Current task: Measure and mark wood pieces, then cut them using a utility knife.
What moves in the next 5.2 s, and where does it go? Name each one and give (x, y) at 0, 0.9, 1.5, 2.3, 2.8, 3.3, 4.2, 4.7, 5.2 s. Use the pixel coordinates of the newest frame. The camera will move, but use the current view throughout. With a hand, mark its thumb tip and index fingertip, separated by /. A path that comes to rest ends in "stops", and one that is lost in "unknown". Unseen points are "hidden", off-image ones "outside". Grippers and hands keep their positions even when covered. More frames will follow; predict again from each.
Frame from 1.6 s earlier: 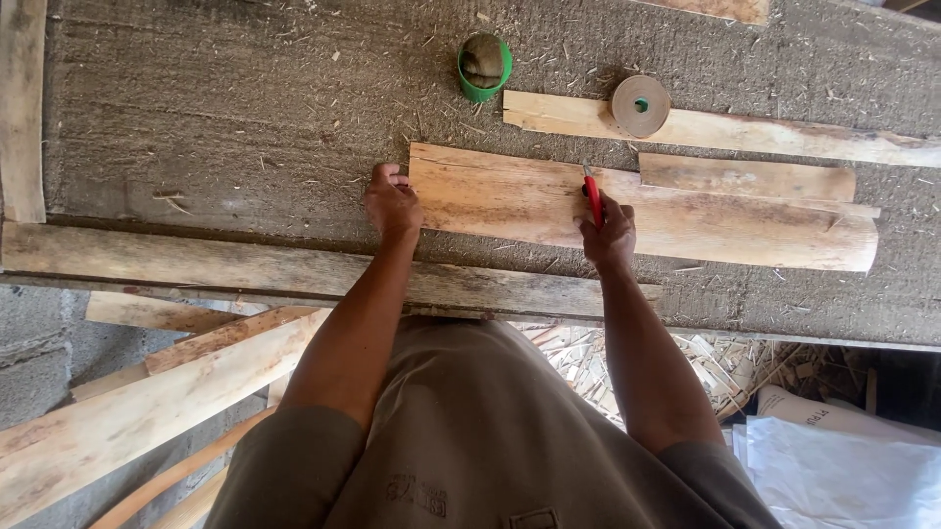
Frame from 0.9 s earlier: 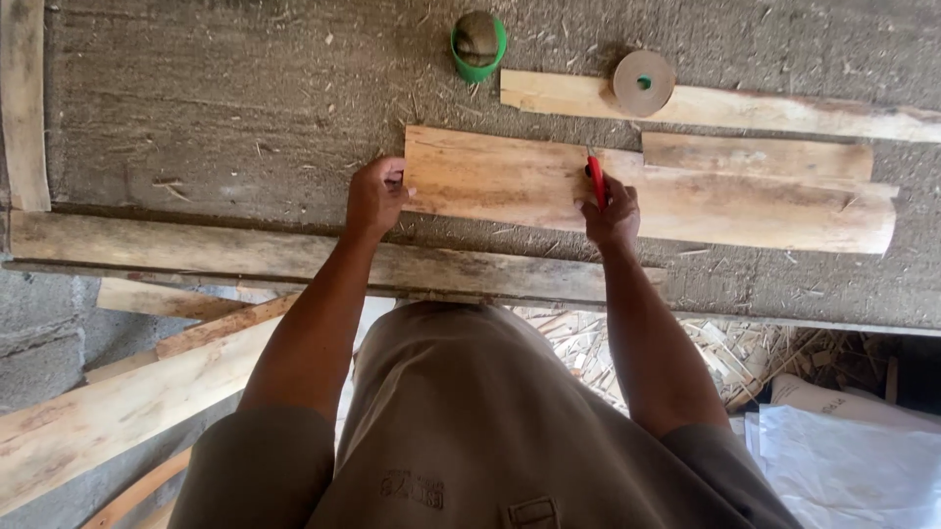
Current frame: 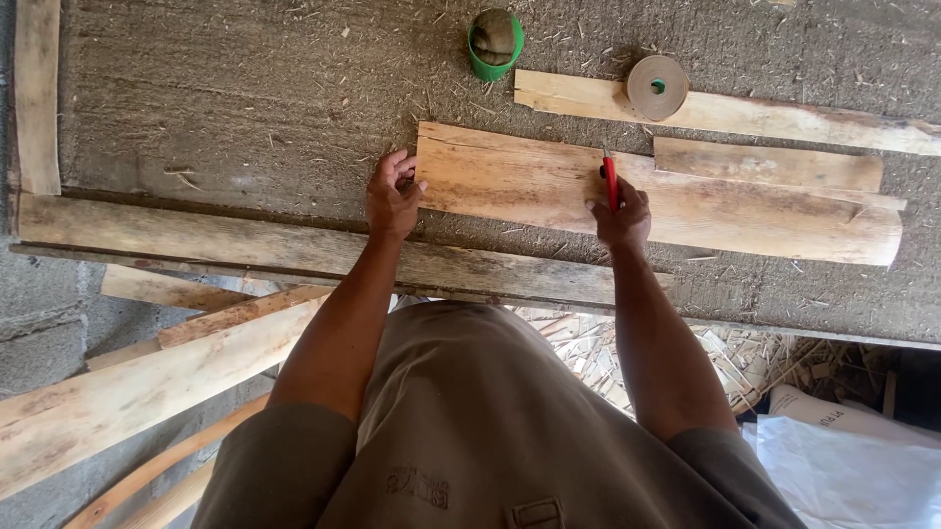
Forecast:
red utility knife: (610, 179) (619, 176) (604, 175) (602, 173) (647, 182) (613, 172) (615, 178) (613, 198) (612, 223)
left hand: (424, 184)/(405, 151) (425, 181)/(408, 152) (429, 180)/(434, 172) (570, 205)/(590, 173) (568, 197)/(590, 170) (570, 197)/(591, 170) (568, 198)/(591, 168) (565, 200)/(591, 170) (562, 208)/(591, 171)
right hand: (587, 206)/(612, 178) (600, 194)/(614, 167) (592, 199)/(614, 166) (590, 195)/(608, 167) (641, 199)/(648, 179) (614, 206)/(624, 161) (619, 197)/(617, 168) (619, 217)/(614, 193) (616, 244)/(612, 219)

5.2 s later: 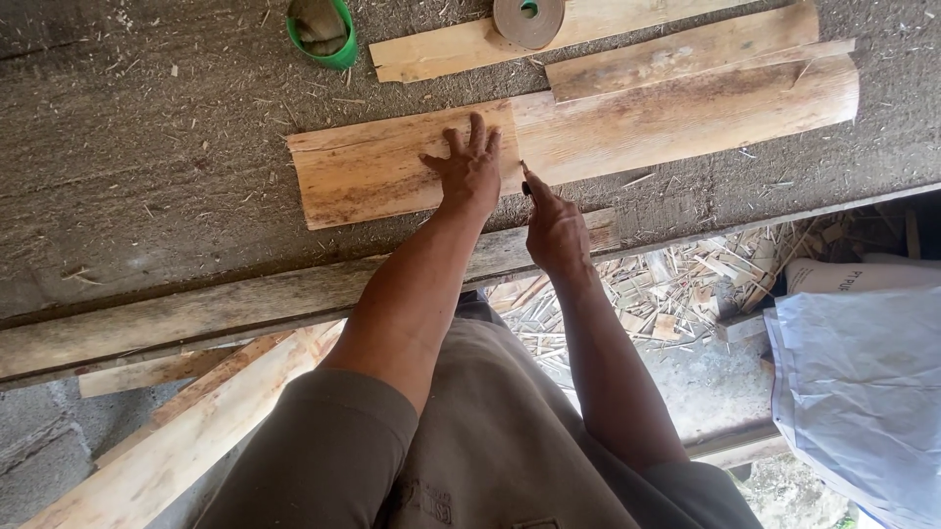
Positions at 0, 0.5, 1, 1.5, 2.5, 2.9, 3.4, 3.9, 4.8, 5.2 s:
red utility knife: (528, 179) (533, 205) (532, 210) (517, 119) (521, 147) (529, 185) (536, 215) (522, 126) (515, 121) (517, 135)
left hand: (476, 176)/(496, 126) (471, 167)/(501, 121) (475, 169)/(496, 122) (486, 167)/(496, 125) (480, 161)/(494, 123) (482, 162)/(495, 124) (482, 164)/(495, 120) (487, 163)/(494, 125) (484, 168)/(493, 125) (489, 154)/(487, 124)
right hand: (539, 201)/(527, 174) (548, 230)/(536, 199) (547, 228)/(534, 197) (530, 150)/(526, 109) (533, 161)/(520, 142) (538, 197)/(526, 175) (549, 230)/(534, 202) (532, 156)/(528, 117) (530, 142)/(522, 107) (529, 156)/(518, 129)

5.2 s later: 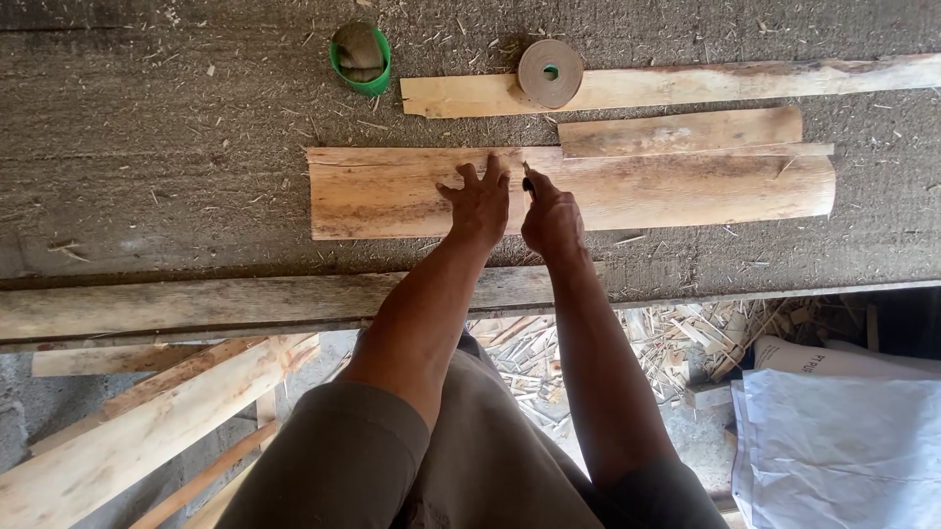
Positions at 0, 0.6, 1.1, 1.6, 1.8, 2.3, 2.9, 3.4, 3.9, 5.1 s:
red utility knife: (528, 178) (527, 218) (529, 247) (535, 251) (554, 222) (566, 164) (560, 162) (563, 156) (561, 161) (553, 126)
short cracked veneer piece with dark speckles: (416, 193) (414, 192) (415, 195) (411, 190) (414, 182) (421, 182) (435, 174) (456, 157) (427, 179) (425, 192)
long wide veneer sheet: (681, 190) (681, 190) (681, 190) (681, 190) (681, 190) (688, 187) (700, 196) (701, 194) (693, 193) (712, 200)
short narrow veneer strip: (681, 132) (681, 132) (681, 132) (681, 132) (681, 132) (681, 132) (681, 132) (681, 132) (681, 132) (709, 126)
left hand: (499, 191)/(501, 163) (489, 199)/(501, 169) (485, 206)/(500, 167) (484, 202)/(502, 162) (486, 206)/(495, 159) (346, 193)/(294, 178) (349, 187)/(333, 180) (377, 173)/(364, 172) (323, 194)/(317, 187) (320, 207)/(316, 189)
right hand: (537, 199)/(529, 172) (534, 232)/(526, 210) (538, 260)/(527, 238) (548, 274)/(536, 239) (558, 252)/(540, 225) (553, 200)/(553, 167) (553, 195)/(543, 168) (556, 197)/(544, 186) (553, 193)/(542, 163) (571, 165)/(548, 145)

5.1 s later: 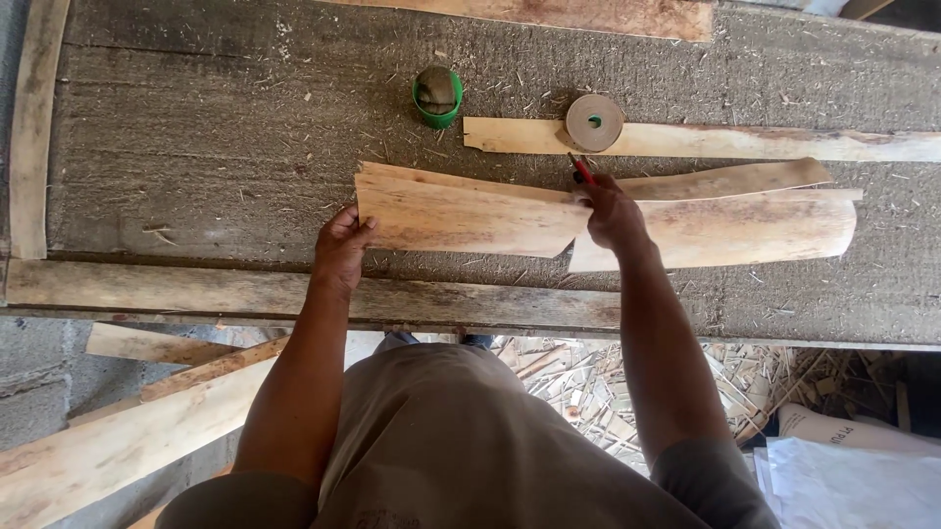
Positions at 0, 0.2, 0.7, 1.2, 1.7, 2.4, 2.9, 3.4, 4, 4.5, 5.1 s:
red utility knife: (582, 170) (585, 166) (590, 168) (581, 174) (550, 145) (499, 194) (630, 245) (695, 365) (731, 339) (673, 243) (623, 216)
short cracked veneer piece with dark speckles: (468, 216) (467, 216) (474, 219) (448, 180) (386, 203) (379, 211) (518, 227) (596, 307) (607, 298) (547, 241) (509, 225)
long wide veneer sheet: (716, 231) (713, 233) (708, 238) (709, 208) (651, 232) (568, 228) (568, 228) (568, 228) (601, 217) (533, 205) (626, 244)
short pale veneer piece: hidden hidden hidden hidden hidden (380, 168) (338, 178) (281, 159) stops
short narrow veneer strip: (716, 181) (715, 181) (710, 183) (703, 155) stops
left hand: (377, 220)/(376, 205) (377, 217)/(374, 203) (382, 205)/(379, 196) (357, 155)/(359, 140) (288, 205)/(282, 194) (261, 207)/(264, 199) (232, 178)/(223, 164) (302, 155)/(304, 158) (493, 209)/(481, 192) (412, 217)/(404, 203) (406, 219)/(404, 214)
right hand: (595, 204)/(576, 186) (586, 200)/(579, 199) (593, 200)/(589, 204) (581, 209)/(577, 206) (539, 175)/(533, 176) (480, 217)/(483, 215) (612, 261)/(610, 261) (678, 360)/(680, 354) (705, 342)/(707, 335) (646, 255)/(648, 249) (598, 233)/(601, 228)

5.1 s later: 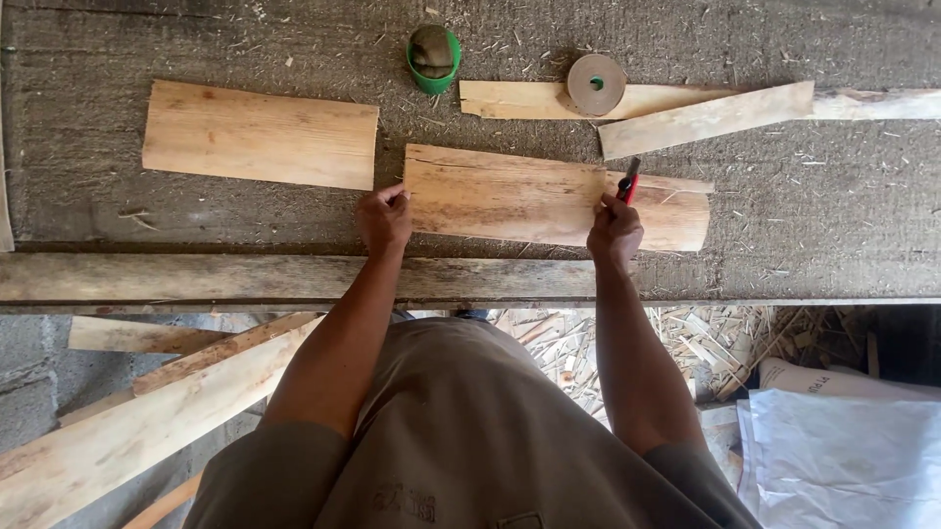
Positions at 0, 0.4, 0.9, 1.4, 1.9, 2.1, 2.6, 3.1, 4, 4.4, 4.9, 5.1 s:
long wide veneer sheet: (659, 216) (667, 217) (663, 219) (653, 217) (651, 213) (654, 214) (656, 213) (659, 215) (682, 210) stops
left hand: (402, 193)/(400, 189) (407, 193)/(403, 192) (420, 212)/(409, 195) (419, 211)/(408, 190) (419, 212)/(407, 189) (420, 213)/(407, 191) (420, 211)/(409, 182) (421, 210)/(413, 183) (441, 205)/(447, 198) (504, 229)/(500, 190) (528, 238)/(517, 187) (527, 238)/(516, 188)
right hand: (602, 202)/(604, 197) (590, 207)/(601, 196) (593, 212)/(600, 196) (588, 216)/(595, 200) (586, 217)/(596, 197) (587, 218)/(598, 197) (587, 219)/(599, 197) (585, 220)/(598, 198) (586, 216)/(604, 196) (585, 218)/(603, 197) (597, 209)/(596, 196) (597, 209)/(595, 198)

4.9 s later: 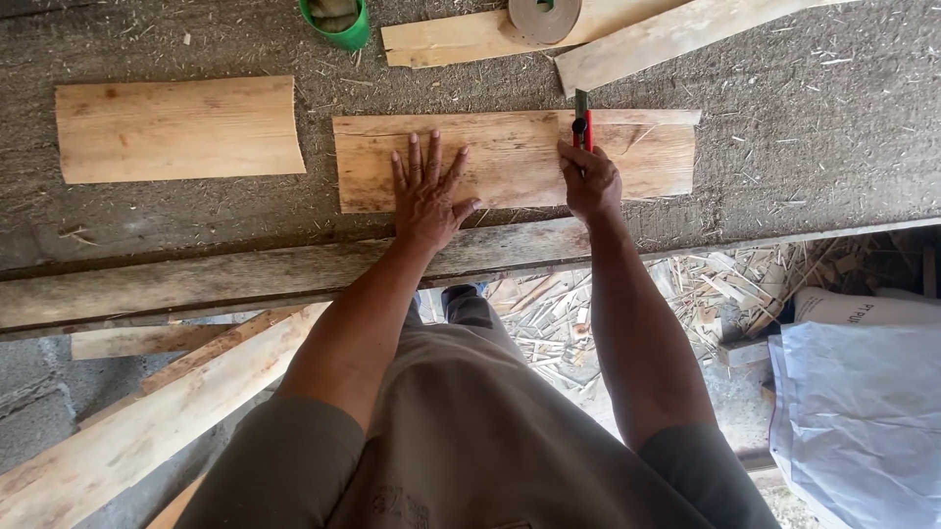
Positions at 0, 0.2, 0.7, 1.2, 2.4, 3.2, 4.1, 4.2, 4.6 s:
red utility knife: (582, 125) (582, 127) (582, 127) (584, 126) (564, 133) (561, 130) (564, 168) (565, 178) (566, 200)
left hand: (483, 202)/(464, 145) (482, 202)/(464, 146) (482, 202)/(463, 147) (484, 200)/(466, 143) (509, 182)/(541, 145) (509, 183)/(542, 143) (503, 182)/(542, 146) (499, 182)/(543, 145) (530, 198)/(541, 148)
right hand: (561, 160)/(559, 146) (561, 161)/(558, 148) (562, 162)/(560, 146) (552, 165)/(561, 146) (574, 165)/(576, 125) (573, 167)/(567, 119) (576, 187)/(565, 166) (575, 196)/(567, 176) (576, 224)/(565, 196)

